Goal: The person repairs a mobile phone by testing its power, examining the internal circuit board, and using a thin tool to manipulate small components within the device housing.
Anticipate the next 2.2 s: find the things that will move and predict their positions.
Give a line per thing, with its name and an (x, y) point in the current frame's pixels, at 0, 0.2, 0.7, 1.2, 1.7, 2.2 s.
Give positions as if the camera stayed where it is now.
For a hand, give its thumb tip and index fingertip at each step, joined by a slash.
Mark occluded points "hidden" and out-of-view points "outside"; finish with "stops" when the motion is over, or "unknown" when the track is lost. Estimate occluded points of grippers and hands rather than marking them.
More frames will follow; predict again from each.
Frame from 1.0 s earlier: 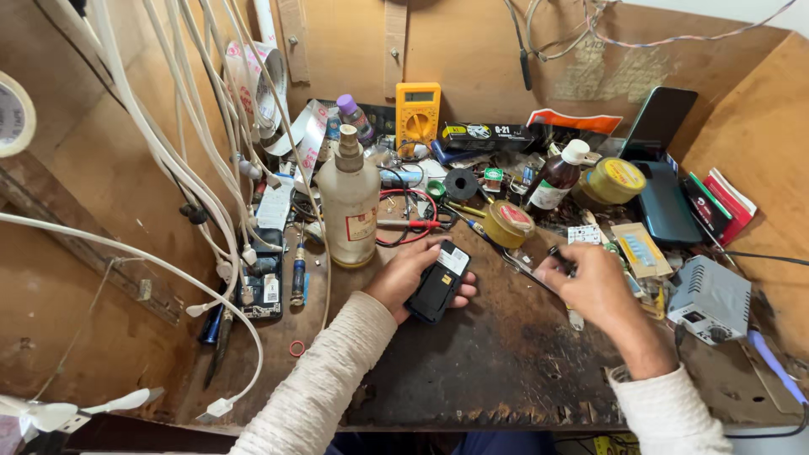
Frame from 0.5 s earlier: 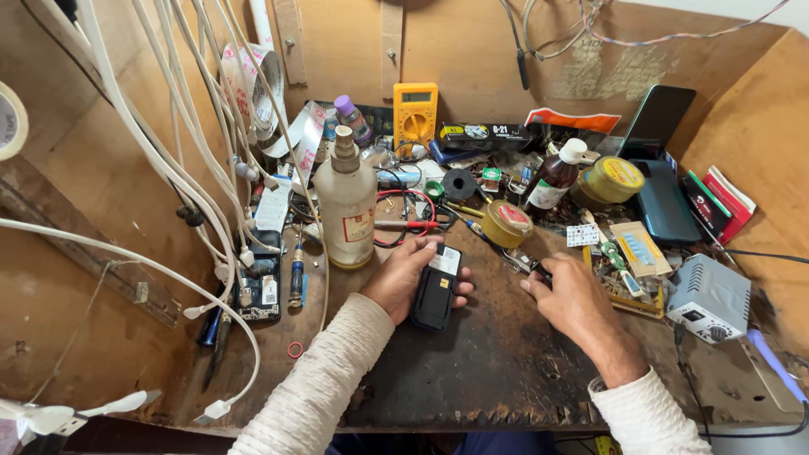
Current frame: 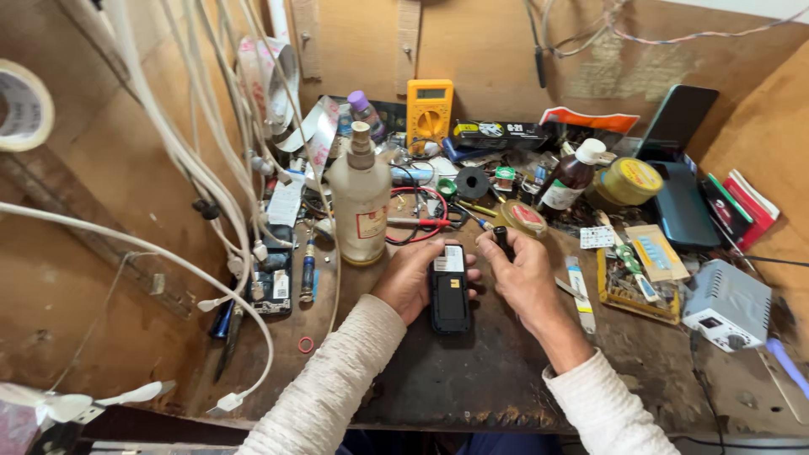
black precision screwdriver: (503, 241) (490, 241) (484, 241) (519, 228) (502, 231) (500, 233)
right hand: (484, 241)/(481, 246) (472, 242)/(469, 247) (466, 243)/(468, 246) (498, 229)/(490, 222) (500, 223)/(512, 209) (499, 227)/(512, 212)

